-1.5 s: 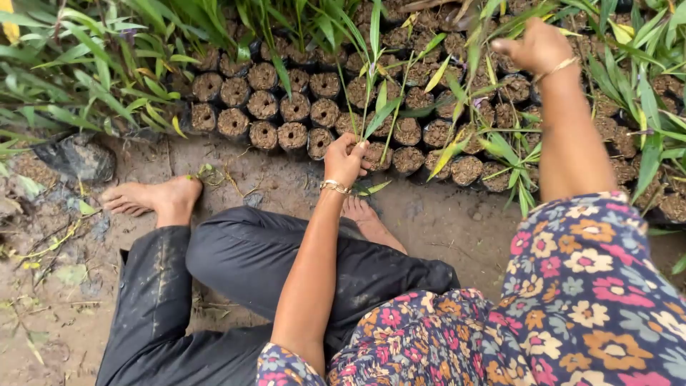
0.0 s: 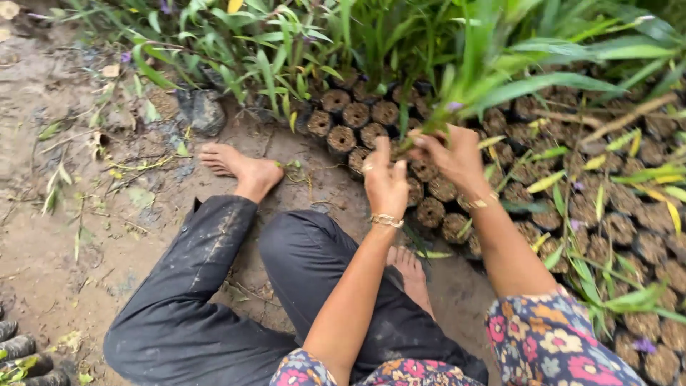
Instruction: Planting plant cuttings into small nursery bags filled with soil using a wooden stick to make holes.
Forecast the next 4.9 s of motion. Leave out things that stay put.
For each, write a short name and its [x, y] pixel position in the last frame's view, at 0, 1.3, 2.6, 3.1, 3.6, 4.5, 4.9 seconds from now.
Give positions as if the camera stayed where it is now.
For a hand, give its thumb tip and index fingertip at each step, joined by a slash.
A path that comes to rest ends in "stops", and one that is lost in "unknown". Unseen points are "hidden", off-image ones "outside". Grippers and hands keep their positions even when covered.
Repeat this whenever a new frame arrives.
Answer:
leafy cuttings with long brown stems: hidden hidden outside outside [620, 137] [548, 162] [573, 191]
large pile of leafy cuttings: hidden hidden outside outside [622, 199] [611, 205] [611, 205]
left hand: [403, 163]/[382, 138] [253, 136]/[207, 135] [542, 245]/[538, 249] [571, 256]/[569, 264] [484, 196]/[484, 204] [460, 216]/[466, 212] [490, 235]/[495, 232]
right hand: [417, 138]/[417, 140] [500, 144]/[505, 135] outside outside [661, 203]/[659, 185] [636, 256]/[636, 255] [650, 224]/[650, 229]

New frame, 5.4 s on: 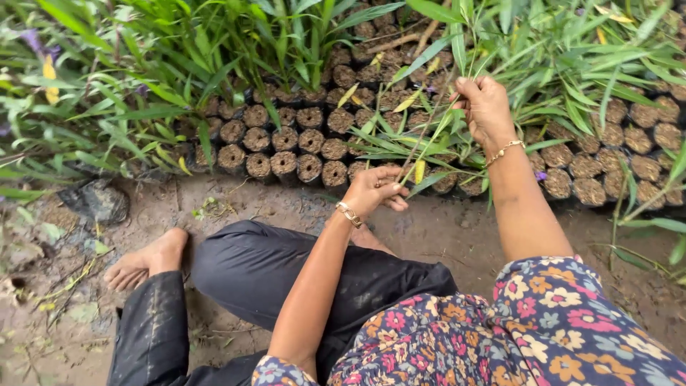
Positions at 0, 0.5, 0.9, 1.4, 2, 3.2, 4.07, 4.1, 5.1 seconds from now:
leafy cuttings with long brown stems: [456, 86] [337, 58] [161, 65] [193, 48] [201, 47] [171, 96] hidden hidden hidden
bunch of leafy green cuttings: hidden hidden hidden hidden hidden [382, 125] [335, 132] [334, 135] [351, 113]
left hand: [397, 186]/[403, 172] [341, 161]/[340, 143] [235, 162]/[217, 152] [222, 166]/[200, 166] [230, 156]/[218, 149] [331, 204]/[331, 194] [329, 206]/[334, 203] [328, 204]/[335, 201] [330, 198]/[339, 197]
right hand: [461, 80]/[464, 84] [345, 134]/[338, 117] [227, 117]/[228, 121] [246, 108]/[253, 109] [246, 125]/[251, 116] [369, 146]/[372, 153] [364, 146]/[371, 149] [370, 141]/[376, 143] [356, 144]/[357, 139]

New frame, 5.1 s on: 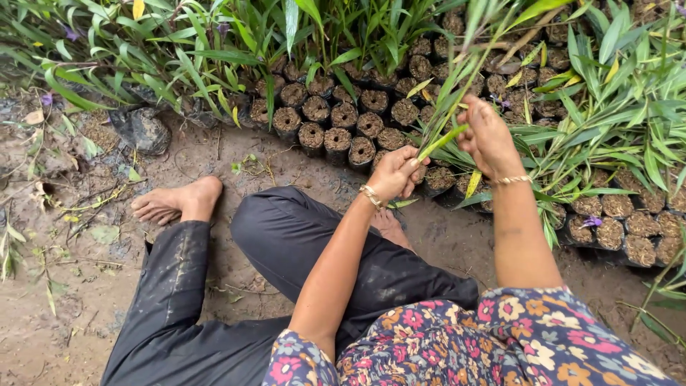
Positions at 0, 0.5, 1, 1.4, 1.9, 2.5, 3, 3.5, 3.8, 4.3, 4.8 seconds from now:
bunch of leafy green cuttings: [466, 75] [415, 34] [361, 9] [355, 28] [348, 29] hidden hidden hidden hidden hidden hidden
bunch of long-leaved green cuttings: hidden hidden hidden hidden hidden [459, 147] [402, 130] [437, 118] [402, 99] [429, 120] [454, 131]
left hand: [414, 161]/[424, 161] [357, 138]/[360, 129] [322, 124]/[293, 113] [331, 126]/[306, 116] [340, 136]/[322, 119] [358, 158]/[357, 146] [375, 169]/[376, 173] [370, 156]/[372, 154] [369, 159]/[367, 157] [379, 166]/[383, 170] [392, 176]/[395, 177]
right hand: [464, 109]/[458, 106] [370, 104]/[366, 104] [334, 67]/[343, 75] [338, 93]/[345, 85] [337, 85]/[344, 62] [487, 148]/[489, 163] [396, 159]/[394, 157] [526, 124]/[507, 123] [628, 122]/[617, 113] [490, 175]/[495, 176] [424, 160]/[423, 162]

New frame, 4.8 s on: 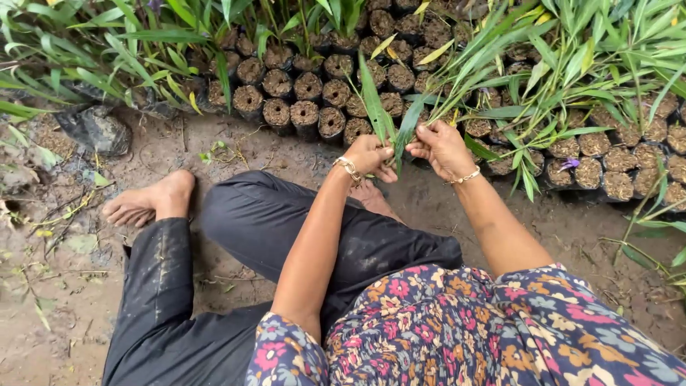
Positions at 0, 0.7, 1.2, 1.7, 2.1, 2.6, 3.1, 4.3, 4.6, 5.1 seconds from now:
bunch of long-leaved green cuttings: [450, 91] [470, 54] [486, 45] [393, 18] [163, 10] [85, 33] [46, 49] [80, 41] [136, 44] [136, 44]
left hand: [390, 150]/[393, 150] [379, 161]/[385, 142] [375, 166]/[378, 145] [334, 122]/[323, 100] [208, 151]/[190, 162] [186, 147]/[177, 153] [153, 96]/[122, 96] [152, 92]/[126, 100] [271, 103]/[258, 84] [403, 169]/[403, 161]
right hand: [421, 128]/[421, 130] [404, 127]/[402, 122] [400, 139]/[397, 137] [366, 110]/[366, 107] [201, 78]/[204, 75] [160, 83]/[162, 80] [184, 84]/[171, 86] [181, 106]/[179, 105] [422, 62]/[428, 55] [504, 111]/[513, 111]

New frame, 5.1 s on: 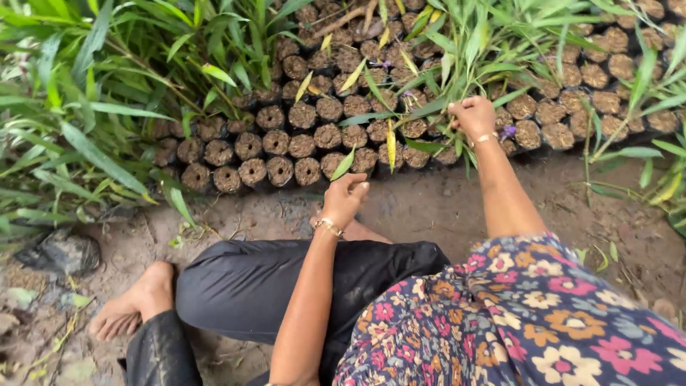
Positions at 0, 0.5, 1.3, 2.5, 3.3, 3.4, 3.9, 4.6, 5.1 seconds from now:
bunch of leafy green cuttings: [466, 70] [410, 119] [336, 104] [149, 109] [159, 107] [169, 107] hidden hidden hidden
leafy green stem cutting: hidden hidden hidden hidden hidden hidden hidden [440, 72] [364, 92]
left hand: [364, 183]/[363, 176] [331, 205]/[332, 205] [346, 188]/[352, 183] [243, 193]/[226, 204] [236, 199]/[223, 203] [238, 198]/[225, 203] [229, 206]/[216, 202] [328, 184]/[331, 180] [337, 185]/[339, 180]
right hand: [448, 107]/[458, 105] [391, 142]/[397, 147] [358, 166]/[366, 167] [176, 146]/[194, 144] [206, 150]/[214, 145] [213, 147]/[218, 142] [354, 104]/[349, 98] [433, 112]/[441, 122] [346, 160]/[355, 160]

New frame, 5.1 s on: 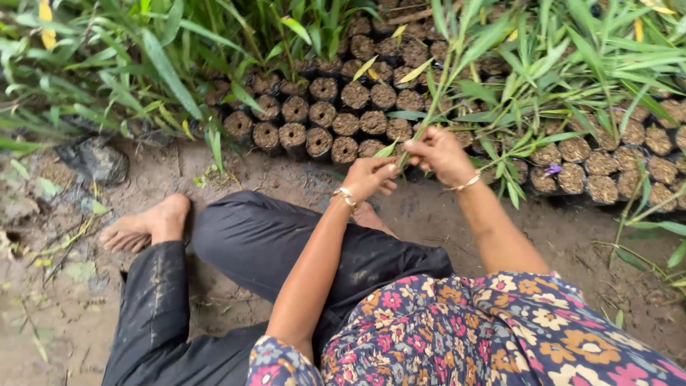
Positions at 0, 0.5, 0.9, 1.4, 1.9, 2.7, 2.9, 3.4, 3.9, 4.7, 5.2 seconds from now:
leafy green stem cutting: [448, 75] [403, 80] [335, 37] [189, 73] [203, 75] hidden hidden hidden hidden hidden hidden
bunch of slender green cuttings: hidden hidden hidden hidden hidden hidden [506, 54] [414, 86] [342, 123] [421, 88] [376, 70]
left hand: [391, 166]/[391, 161] [378, 169]/[379, 165] [319, 147]/[314, 135] [246, 174]/[221, 182] [244, 164]/[221, 166] [263, 167]/[250, 157] [283, 160]/[277, 146] [380, 177]/[379, 169] [345, 183]/[351, 186] [378, 177]/[384, 170] [329, 163]/[336, 165]
right hand: [408, 142]/[415, 145] [385, 140]/[392, 138] [317, 118]/[316, 118] [215, 125]/[220, 127] [232, 129]/[241, 126] [325, 97]/[319, 85] [479, 80]/[487, 82] [408, 125]/[411, 131] [461, 108]/[469, 111] [391, 150]/[394, 139] [336, 136]/[333, 133]

